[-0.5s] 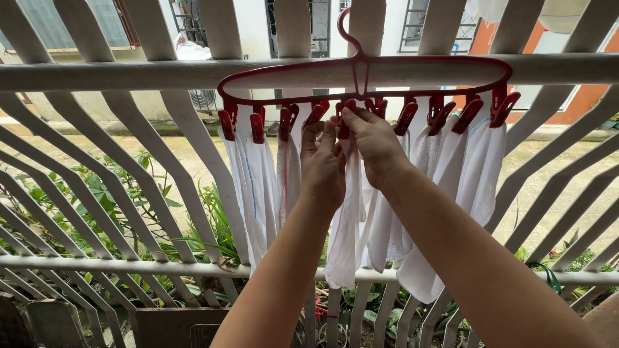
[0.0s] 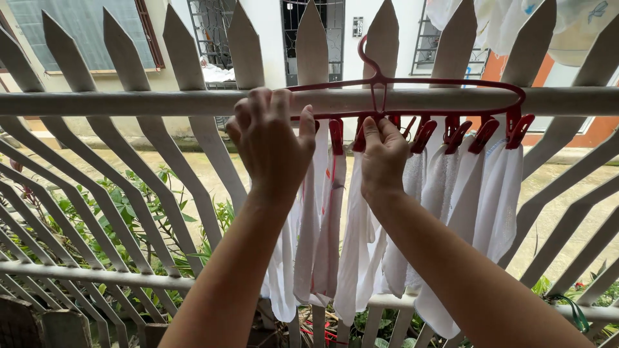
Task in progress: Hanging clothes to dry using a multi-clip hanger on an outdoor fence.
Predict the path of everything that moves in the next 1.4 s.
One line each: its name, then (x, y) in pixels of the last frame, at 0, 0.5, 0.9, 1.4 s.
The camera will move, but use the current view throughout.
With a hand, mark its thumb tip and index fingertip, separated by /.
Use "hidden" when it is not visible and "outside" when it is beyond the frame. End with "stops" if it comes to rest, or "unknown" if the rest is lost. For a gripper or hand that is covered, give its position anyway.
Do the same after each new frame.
red multi-clip hanger with white cloths: (379, 113) (369, 39) (427, 69) (354, 154)
left hand: (306, 108)/(287, 102) (207, 52)/(225, 86) (256, 67)/(261, 100) (268, 147)/(262, 161)
right hand: (370, 116)/(361, 124) (362, 41)/(354, 63) (388, 74)/(409, 78) (321, 152)/(345, 151)

